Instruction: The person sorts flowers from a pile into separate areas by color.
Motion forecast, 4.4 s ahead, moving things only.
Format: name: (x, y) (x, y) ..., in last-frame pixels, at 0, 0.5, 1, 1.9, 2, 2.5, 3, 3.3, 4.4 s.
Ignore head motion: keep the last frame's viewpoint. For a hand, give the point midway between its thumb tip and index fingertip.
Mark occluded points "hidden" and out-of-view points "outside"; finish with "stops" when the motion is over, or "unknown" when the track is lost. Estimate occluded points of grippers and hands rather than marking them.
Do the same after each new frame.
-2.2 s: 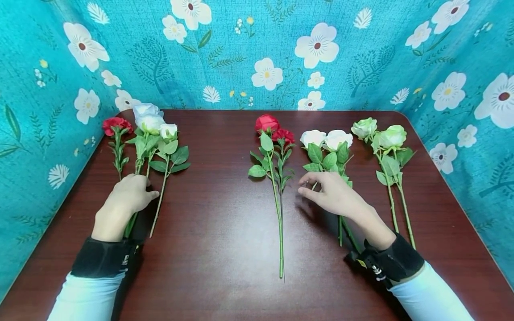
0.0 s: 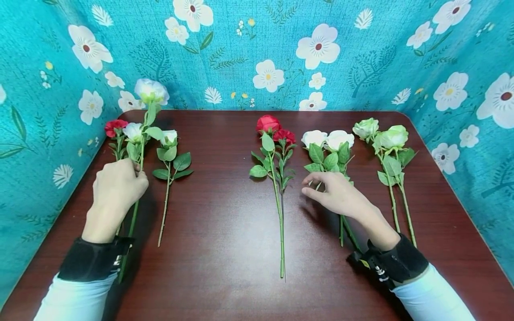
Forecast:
pale blue rose with spread leaves: (142, 156) (163, 149) (191, 142) (244, 146) (249, 148) (271, 154) (285, 167) stops
left hand: (132, 177) (156, 168) (189, 166) (241, 175) (246, 177) (266, 186) (279, 195) (281, 200) (280, 200)
right hand: (297, 188) (297, 188) (295, 187) (287, 176) (286, 177) (279, 170) (280, 165) (279, 167) (278, 168)

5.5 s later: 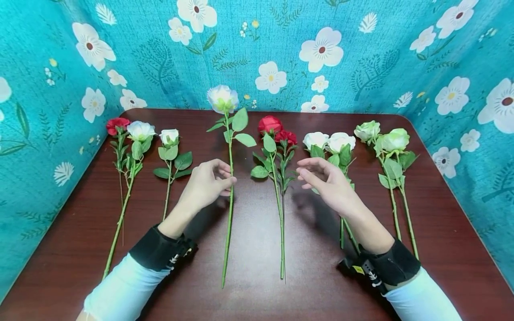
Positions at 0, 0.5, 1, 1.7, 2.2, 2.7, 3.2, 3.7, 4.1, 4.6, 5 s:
short white rose with dark leaves: (169, 174) (169, 174) (169, 174) (169, 174) (169, 174) (169, 174) (167, 172) (174, 167) (187, 155) (217, 147) (242, 145)
left hand: (228, 176) (217, 179) (215, 183) (204, 182) (169, 178) (163, 197) (161, 190) (167, 178) (180, 167) (211, 162) (236, 165)
right hand: (293, 168) (293, 170) (292, 171) (292, 172) (290, 174) (289, 176) (288, 177) (288, 177) (288, 178) (285, 178) (282, 178)

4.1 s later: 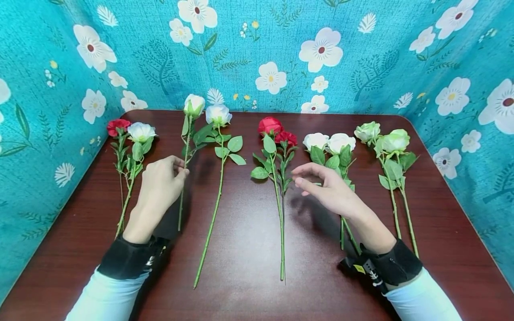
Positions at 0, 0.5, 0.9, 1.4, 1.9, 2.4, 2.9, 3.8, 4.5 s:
short white rose with dark leaves: (186, 155) (217, 147) (241, 145) (267, 146) (285, 156) (289, 161) (291, 162) (292, 162) (313, 165)
left hand: (180, 167) (211, 162) (235, 165) (260, 173) (276, 186) (279, 190) (281, 195) (281, 196) (263, 192)
right hand: (288, 178) (285, 178) (282, 178) (278, 181) (280, 175) (282, 167) (283, 167) (285, 167) (305, 167)

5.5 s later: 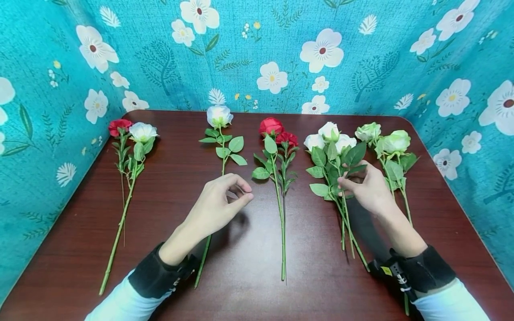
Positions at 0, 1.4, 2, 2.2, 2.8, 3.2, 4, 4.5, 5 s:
left hand: (245, 195) (206, 182) (184, 174) (172, 173) (142, 180) (132, 188) (129, 193) (123, 196) (123, 195)
right hand: (334, 172) (341, 167) (346, 160) (344, 161) (332, 169) (324, 172) (318, 177) (317, 179) (316, 182)

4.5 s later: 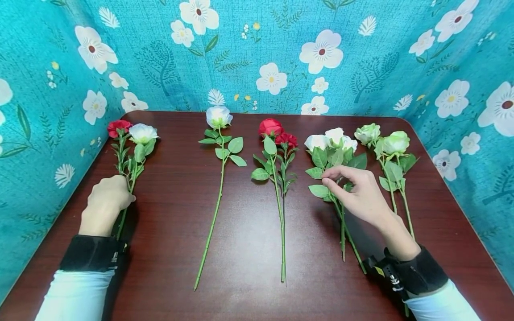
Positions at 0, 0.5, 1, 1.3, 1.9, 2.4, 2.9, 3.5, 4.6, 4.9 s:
pale blue rose with bunched leaves: (133, 181) (136, 181) (140, 179) (147, 172) (172, 150) (207, 144) (241, 155) (274, 170) (290, 180) (288, 180)
left hand: (122, 197) (122, 196) (126, 194) (140, 183) (165, 164) (200, 161) (231, 170) (263, 189) (282, 207) (282, 207)
right hand: (317, 180) (316, 183) (314, 183) (314, 183) (311, 184) (307, 180) (300, 175) (289, 171) (286, 171) (283, 174)

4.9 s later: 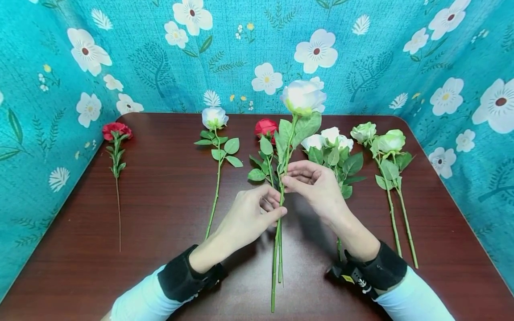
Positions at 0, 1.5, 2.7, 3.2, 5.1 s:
pale blue rose with bunched leaves: (283, 180) (244, 174) (205, 184) stops
left hand: (277, 208) (242, 198) (199, 199) (196, 201) unknown
right hand: (278, 174) (289, 170) (304, 165) (305, 165) (310, 170)

